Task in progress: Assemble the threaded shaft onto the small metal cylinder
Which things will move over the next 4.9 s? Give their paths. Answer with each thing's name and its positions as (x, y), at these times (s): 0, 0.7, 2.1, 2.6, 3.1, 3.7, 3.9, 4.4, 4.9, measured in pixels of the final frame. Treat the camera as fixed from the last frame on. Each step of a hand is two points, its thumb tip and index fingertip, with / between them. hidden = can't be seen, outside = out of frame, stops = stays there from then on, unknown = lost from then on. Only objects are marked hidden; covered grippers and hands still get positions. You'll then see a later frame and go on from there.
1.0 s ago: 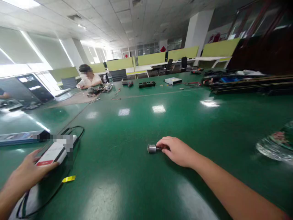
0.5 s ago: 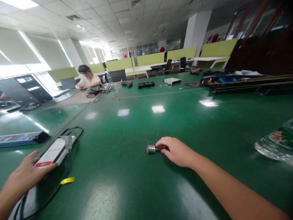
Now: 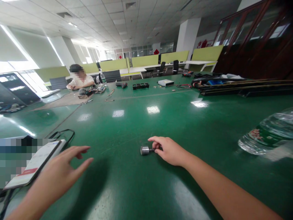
black coil spring: (152, 150) (151, 150) (153, 149) (155, 149) (155, 149) (160, 149) (161, 148) (167, 146) (155, 149)
left hand: (103, 162)/(103, 152) (147, 156)/(147, 149) stops
right hand: (156, 150)/(147, 143) (154, 150)/(150, 151) (153, 152)/(151, 151) (153, 153)/(151, 150) (155, 153)/(153, 151) (159, 152)/(157, 151) (159, 152)/(157, 150) (165, 150)/(163, 149) (157, 153)/(151, 147)

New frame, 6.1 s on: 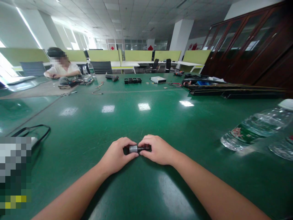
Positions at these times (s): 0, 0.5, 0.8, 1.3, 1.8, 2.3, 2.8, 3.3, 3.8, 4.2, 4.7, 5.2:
black coil spring: (143, 149) (143, 148) (143, 148) (144, 148) (145, 148) (147, 148) (150, 148) (156, 145) (150, 147) (143, 147) stops
right hand: (141, 153)/(138, 150) (142, 152)/(138, 150) (142, 152)/(139, 150) (143, 153)/(141, 150) (144, 152)/(142, 150) (147, 151)/(144, 149) (149, 151)/(146, 149) (154, 148)/(151, 147) (149, 151)/(145, 148) (147, 153)/(141, 146) (142, 152)/(139, 149) (144, 152)/(140, 150)

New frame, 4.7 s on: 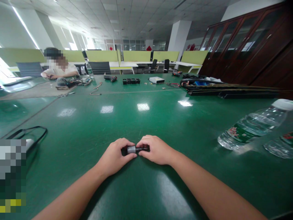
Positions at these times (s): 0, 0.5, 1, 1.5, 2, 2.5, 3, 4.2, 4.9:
black coil spring: (141, 149) (141, 148) (143, 149) (146, 148) (150, 147) (153, 146) (140, 149) (142, 148) (143, 149)
right hand: (140, 153)/(137, 150) (142, 153)/(138, 150) (144, 152)/(140, 150) (146, 152)/(143, 150) (148, 151)/(145, 148) (153, 148)/(150, 146) (147, 151)/(138, 138) (141, 152)/(138, 150) (143, 152)/(140, 150)

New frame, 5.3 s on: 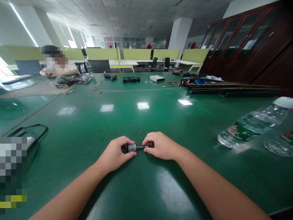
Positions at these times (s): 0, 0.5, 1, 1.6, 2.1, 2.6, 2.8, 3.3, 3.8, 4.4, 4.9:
black coil spring: (146, 146) (151, 145) (154, 143) (142, 147) (142, 146) (143, 146) (143, 146) (143, 146) (145, 147) (146, 147) (149, 146)
right hand: (145, 150)/(143, 148) (149, 149)/(147, 147) (153, 147)/(150, 146) (146, 150)/(137, 142) (145, 151)/(140, 147) (142, 151)/(139, 148) (142, 151)/(139, 148) (143, 151)/(140, 148) (144, 150)/(141, 148) (146, 151)/(143, 148) (148, 150)/(145, 148)

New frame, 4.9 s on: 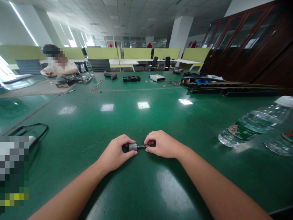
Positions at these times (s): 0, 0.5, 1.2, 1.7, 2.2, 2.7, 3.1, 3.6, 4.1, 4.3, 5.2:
black coil spring: (149, 145) (151, 145) (153, 144) (143, 146) (143, 146) (143, 146) (144, 146) (146, 146) (148, 146) (149, 145) (154, 143)
right hand: (148, 149)/(145, 147) (149, 148)/(147, 147) (150, 148)/(148, 146) (145, 150)/(140, 146) (142, 150)/(139, 147) (142, 149)/(139, 148) (143, 150)/(140, 148) (145, 149)/(142, 147) (147, 149)/(144, 147) (147, 149)/(145, 147) (153, 147)/(150, 145)

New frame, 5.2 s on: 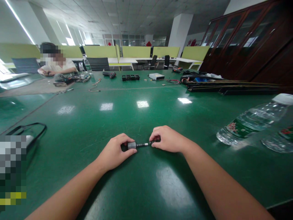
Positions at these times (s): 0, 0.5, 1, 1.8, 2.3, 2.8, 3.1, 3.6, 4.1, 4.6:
black coil spring: (154, 141) (143, 144) (143, 144) (143, 144) (144, 144) (145, 144) (146, 144) (148, 144) (152, 143) (156, 141)
right hand: (153, 145)/(151, 143) (146, 148)/(139, 142) (143, 148)/(140, 145) (142, 147)/(139, 146) (144, 147)/(140, 146) (146, 147)/(141, 146) (146, 147)/(143, 146) (148, 147)/(144, 146) (151, 147)/(147, 146) (156, 144)/(153, 142)

